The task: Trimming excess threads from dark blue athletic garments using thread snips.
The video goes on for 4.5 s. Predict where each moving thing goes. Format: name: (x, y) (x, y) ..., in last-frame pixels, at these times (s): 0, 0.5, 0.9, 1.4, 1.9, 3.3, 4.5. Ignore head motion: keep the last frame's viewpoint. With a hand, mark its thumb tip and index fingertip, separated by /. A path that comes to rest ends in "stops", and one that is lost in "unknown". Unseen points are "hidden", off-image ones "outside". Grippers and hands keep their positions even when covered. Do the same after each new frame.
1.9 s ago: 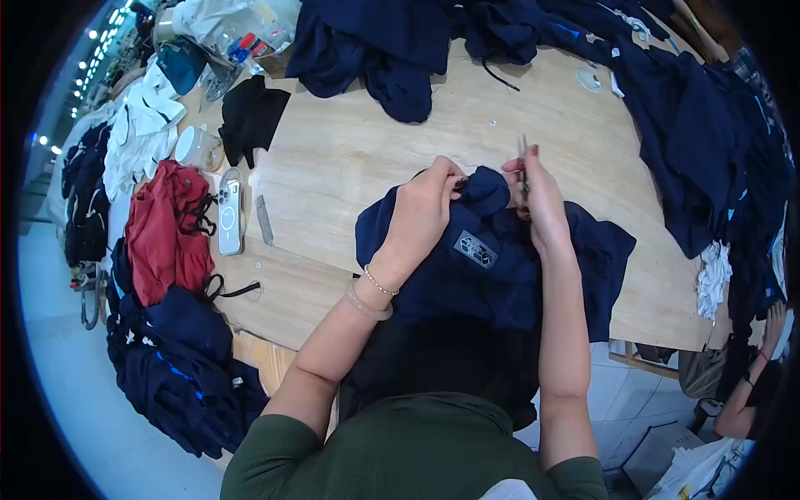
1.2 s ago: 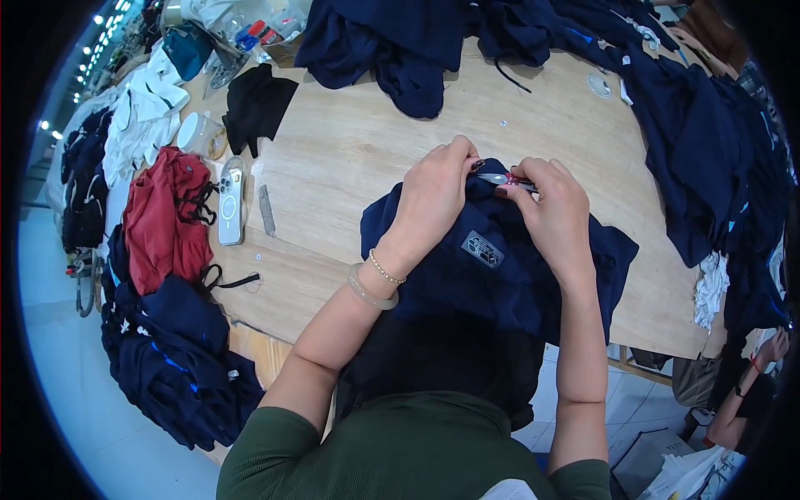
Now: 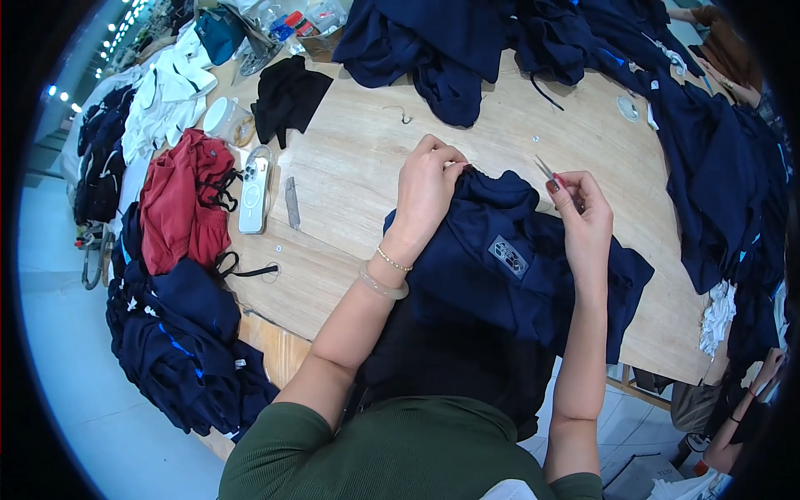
navy athletic shorts: (515, 269) (502, 273) (501, 273) (517, 267) (522, 268) (525, 266) (533, 269)
red thread snips: (558, 180) (485, 178) (475, 173) (658, 249) (660, 278) (632, 299) (637, 324)
left hand: (462, 164)/(459, 158) (447, 154)/(448, 156) (448, 154)/(449, 155) (362, 142)/(363, 135) (479, 170)/(480, 170) (592, 272)/(597, 267) (608, 284)/(608, 290)
right hand: (553, 183)/(557, 184) (486, 187)/(497, 180) (480, 182)/(486, 174) (660, 229)/(659, 246) (646, 266)/(643, 263) (616, 290)/(617, 290) (648, 315)/(627, 312)

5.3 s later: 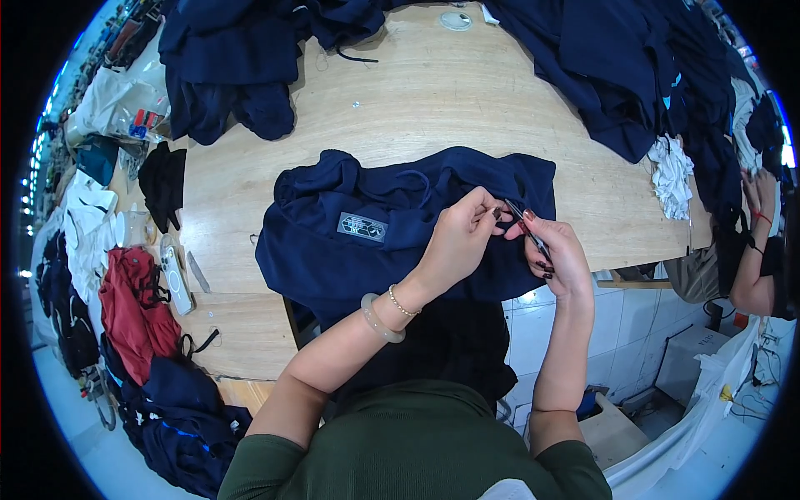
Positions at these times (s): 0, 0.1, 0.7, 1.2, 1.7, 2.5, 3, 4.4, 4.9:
navy athletic shorts: (402, 230) (403, 230) (404, 232) (404, 232) (404, 232) (404, 232) (404, 232) (386, 208) (381, 214)
red thread snips: (526, 226) (527, 226) (633, 212) (587, 202) (584, 195) (601, 198) (617, 215) (618, 151) (604, 142)
left hand: (497, 210)/(500, 216) (499, 210)/(502, 216) (517, 363)/(508, 347) (363, 201)/(364, 199) (419, 184)/(407, 187) (405, 155)/(397, 157) (235, 103)/(234, 103) (200, 168)/(207, 159) (198, 181)/(204, 173)
right hand: (530, 210)/(512, 236) (529, 210)/(512, 236) (642, 210)/(612, 203) (598, 198)/(571, 192) (595, 194)/(568, 183) (606, 197)/(580, 192) (604, 195)/(594, 205) (606, 142)/(597, 130) (589, 131)/(576, 124)

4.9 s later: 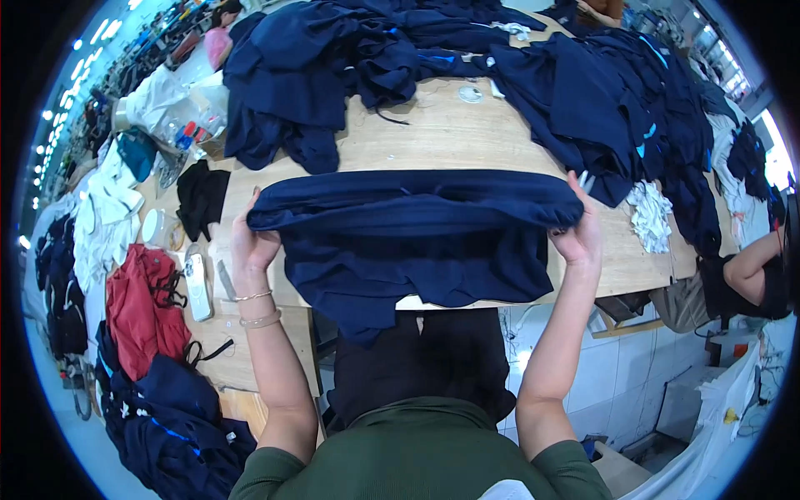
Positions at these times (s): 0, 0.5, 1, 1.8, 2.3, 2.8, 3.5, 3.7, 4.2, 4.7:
navy athletic shorts: (415, 240) (404, 248) (400, 242) (410, 222) (410, 238) (413, 240) (436, 238) (417, 194) (394, 246) (401, 242)
red thread snips: (584, 187) (592, 191) (584, 188) (561, 235) (547, 259) (481, 284) (563, 185) (676, 107) (540, 215) (556, 238)
left hand: (254, 194)/(262, 188) (253, 202)/(263, 197) (251, 209)/(257, 198) (249, 217)/(239, 214) (306, 279)/(301, 276) (363, 302)/(347, 305) (349, 296)/(337, 278) (268, 239)/(259, 214) (275, 294)/(265, 246) (501, 230)/(506, 211)
right hand: (573, 181)/(562, 176) (582, 187)/(571, 188) (581, 189)/(572, 186) (594, 215)/(602, 219) (536, 260)/(544, 259) (484, 274)/(469, 284) (530, 185)/(533, 157) (649, 90)/(644, 62) (518, 221)/(521, 196) (524, 241)/(535, 210)

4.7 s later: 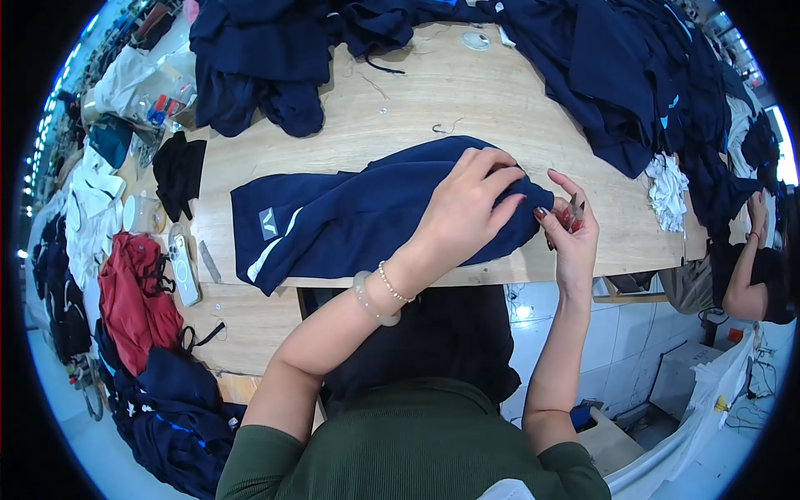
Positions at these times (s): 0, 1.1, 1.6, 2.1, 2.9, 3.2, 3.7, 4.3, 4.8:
navy athletic shorts: (394, 215) (392, 217) (353, 220) stops
red thread snips: (574, 211) (534, 229) (557, 221) (500, 179) (475, 207) (477, 210) (491, 205) (456, 211) (453, 212)
left hand: (513, 200)/(520, 179) (512, 190)/(509, 188) (480, 170)/(482, 165) (417, 219)/(411, 199) (419, 206)/(420, 198) (415, 202)/(416, 198) (437, 223)/(433, 210) (420, 201)/(418, 199) (416, 201)/(416, 200)
right hand: (538, 212)/(551, 176) (530, 236)/(543, 241) (555, 226)/(567, 226) (505, 182)/(498, 174) (479, 214)/(485, 203) (482, 216)/(487, 207) (492, 212)/(499, 202) (462, 215)/(467, 208) (458, 217)/(462, 206)

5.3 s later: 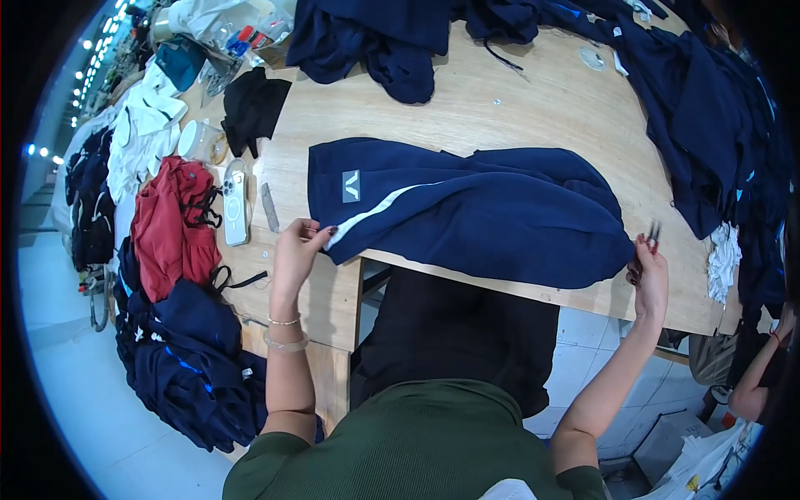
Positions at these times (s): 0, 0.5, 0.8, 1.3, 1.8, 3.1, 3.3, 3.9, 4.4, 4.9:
navy athletic shorts: (472, 215) (464, 215) (468, 213) (491, 207) (505, 204) stops
red thread snips: (652, 240) (652, 236) (646, 223) (666, 252) (652, 238) (563, 210) stops
left hand: (329, 229)/(320, 229) (329, 215)/(327, 211) (341, 220)/(332, 219) (328, 183)/(330, 183) (534, 230)/(540, 209) (536, 192)/(530, 191) (537, 193)/(531, 192) (538, 194)/(530, 194) (538, 195)/(530, 196) (521, 185)/(518, 190)
right hand: (641, 236)/(631, 244) (648, 223)/(628, 217) (624, 218)/(616, 202) (645, 248)/(654, 222) (627, 217)/(618, 195) (565, 217)/(577, 215) stops

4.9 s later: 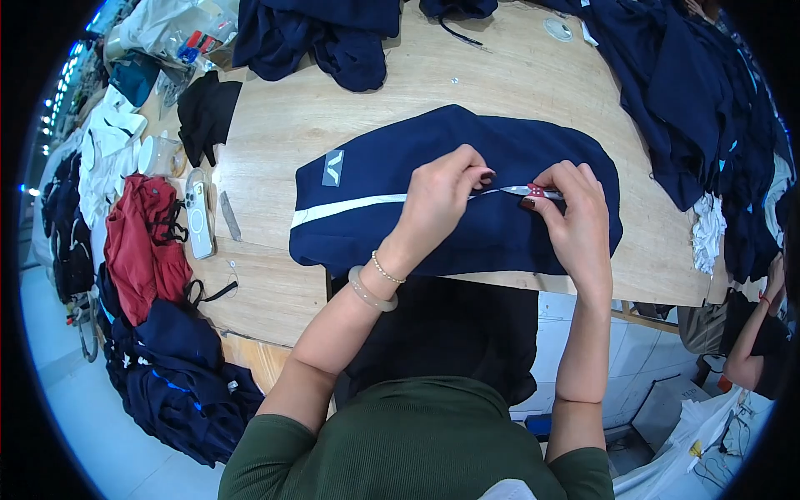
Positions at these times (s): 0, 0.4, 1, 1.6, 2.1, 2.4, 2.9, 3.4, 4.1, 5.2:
navy athletic shorts: (465, 194) (465, 194) (465, 194) (428, 206) (434, 233) (468, 224) (506, 198) (497, 191) (484, 195) (487, 195)
red thread snips: (531, 191) (534, 190) (525, 190) (626, 219) (437, 196) (663, 166) (642, 241) (528, 269) (542, 237) (580, 232)
left hand: (483, 168)/(480, 173) (482, 165)/(484, 171) (488, 164)/(488, 170) (277, 210)/(287, 209) (325, 147)/(339, 145) (399, 214)/(395, 196) (418, 217)/(425, 184) (431, 238)/(437, 208) (423, 212)/(442, 202) (433, 219)/(450, 208)
right hand: (534, 198)/(547, 195) (536, 198)/(551, 192) (530, 197)/(543, 192) (599, 196)/(594, 207) (392, 190)/(389, 145) (627, 141)/(626, 147) (631, 233)/(625, 232) (521, 260)/(505, 233) (548, 256)/(554, 243) (595, 231)/(601, 204)

